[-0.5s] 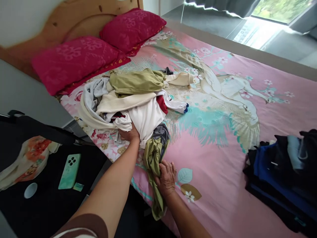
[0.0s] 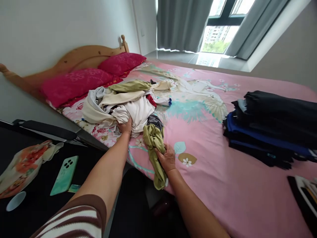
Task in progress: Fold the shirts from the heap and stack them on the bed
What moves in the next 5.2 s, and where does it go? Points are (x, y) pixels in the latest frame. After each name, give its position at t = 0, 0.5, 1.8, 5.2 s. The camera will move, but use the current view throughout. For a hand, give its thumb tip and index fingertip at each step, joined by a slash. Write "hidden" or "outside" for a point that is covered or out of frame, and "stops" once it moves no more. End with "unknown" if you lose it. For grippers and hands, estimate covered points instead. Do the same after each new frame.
olive green T-shirt with grey and tan sleeves: (155, 145) (157, 164) (174, 176) outside
right hand: (157, 150)/(162, 146) (167, 184)/(167, 181) (226, 194)/(218, 189) outside

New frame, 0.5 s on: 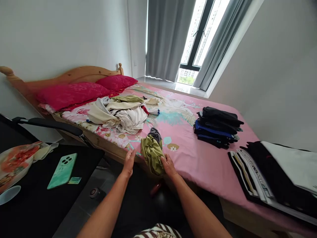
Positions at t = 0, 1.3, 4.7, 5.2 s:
olive green T-shirt with grey and tan sleeves: (153, 152) (165, 161) (172, 185) (189, 151)
left hand: (137, 149)/(136, 149) (146, 164)/(149, 163) unknown
right hand: (162, 157)/(161, 157) (196, 158)/(193, 159) (217, 161)/(212, 161) (271, 154)/(262, 146)

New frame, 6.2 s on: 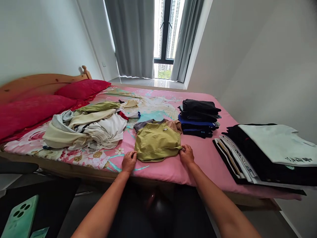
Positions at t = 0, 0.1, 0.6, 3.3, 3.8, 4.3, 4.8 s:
olive green T-shirt with grey and tan sleeves: (158, 140) (157, 140) (157, 140) (163, 164) (162, 129) (154, 152) (153, 150)
left hand: (136, 154)/(137, 152) (133, 154)/(135, 152) (130, 152)/(131, 149) (105, 117)/(105, 111) (109, 103)/(109, 100) (157, 186)/(160, 190) (156, 182)/(154, 181)
right hand: (182, 150)/(181, 147) (184, 150)/(183, 148) (185, 149)/(183, 147) (224, 122)/(216, 118) (194, 157)/(189, 145) (157, 202)/(154, 191) (184, 148)/(181, 144)

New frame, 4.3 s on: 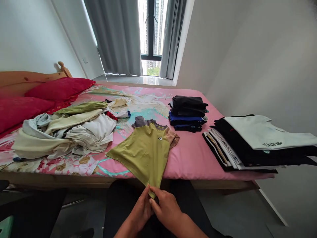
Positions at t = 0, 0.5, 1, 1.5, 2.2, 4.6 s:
olive green T-shirt with grey and tan sleeves: (146, 152) (145, 150) (149, 153) (150, 153) (150, 153) (157, 178)
left hand: (151, 185)/(154, 189) (150, 181)/(148, 181) (153, 190)/(150, 192) (155, 192)/(151, 194) (156, 194)/(152, 195) (96, 128)/(102, 126)
right hand: (152, 202)/(149, 191) (176, 144)/(173, 140) (193, 158)/(191, 155) (188, 157)/(186, 156) (200, 148)/(198, 148) (246, 99)/(245, 103)

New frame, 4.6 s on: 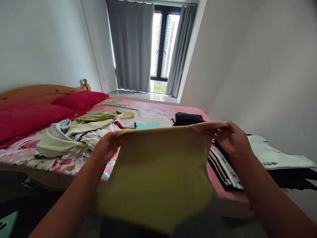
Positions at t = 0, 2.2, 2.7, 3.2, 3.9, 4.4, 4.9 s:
olive green T-shirt with grey and tan sleeves: (158, 178) (142, 150) (142, 150) (141, 153) (140, 153) (143, 153) (152, 150)
right hand: (231, 121)/(230, 124) (186, 125)/(185, 126) (176, 164)/(177, 169) (172, 160)/(175, 165) (175, 162)/(178, 167) (174, 161)/(178, 166) (175, 160)/(177, 164)

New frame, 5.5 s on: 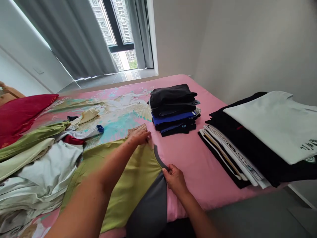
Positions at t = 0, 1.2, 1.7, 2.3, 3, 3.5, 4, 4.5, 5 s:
olive green T-shirt with grey and tan sleeves: (126, 182) (128, 177) (124, 185) (116, 195) (120, 194) (126, 188) (113, 199) (115, 197) (104, 200)
left hand: (146, 140)/(150, 137) (164, 147)/(165, 140) outside/(75, 234) outside outside outside (48, 228)/(53, 224) (50, 230)/(54, 224) (49, 231)/(52, 224)
right hand: (164, 168)/(166, 174) (173, 164)/(172, 168) (168, 184)/(173, 191) (171, 214)/(173, 211) (172, 219)/(182, 224) (171, 209)/(176, 204) (100, 178)/(106, 175) (95, 154)/(97, 152) unknown

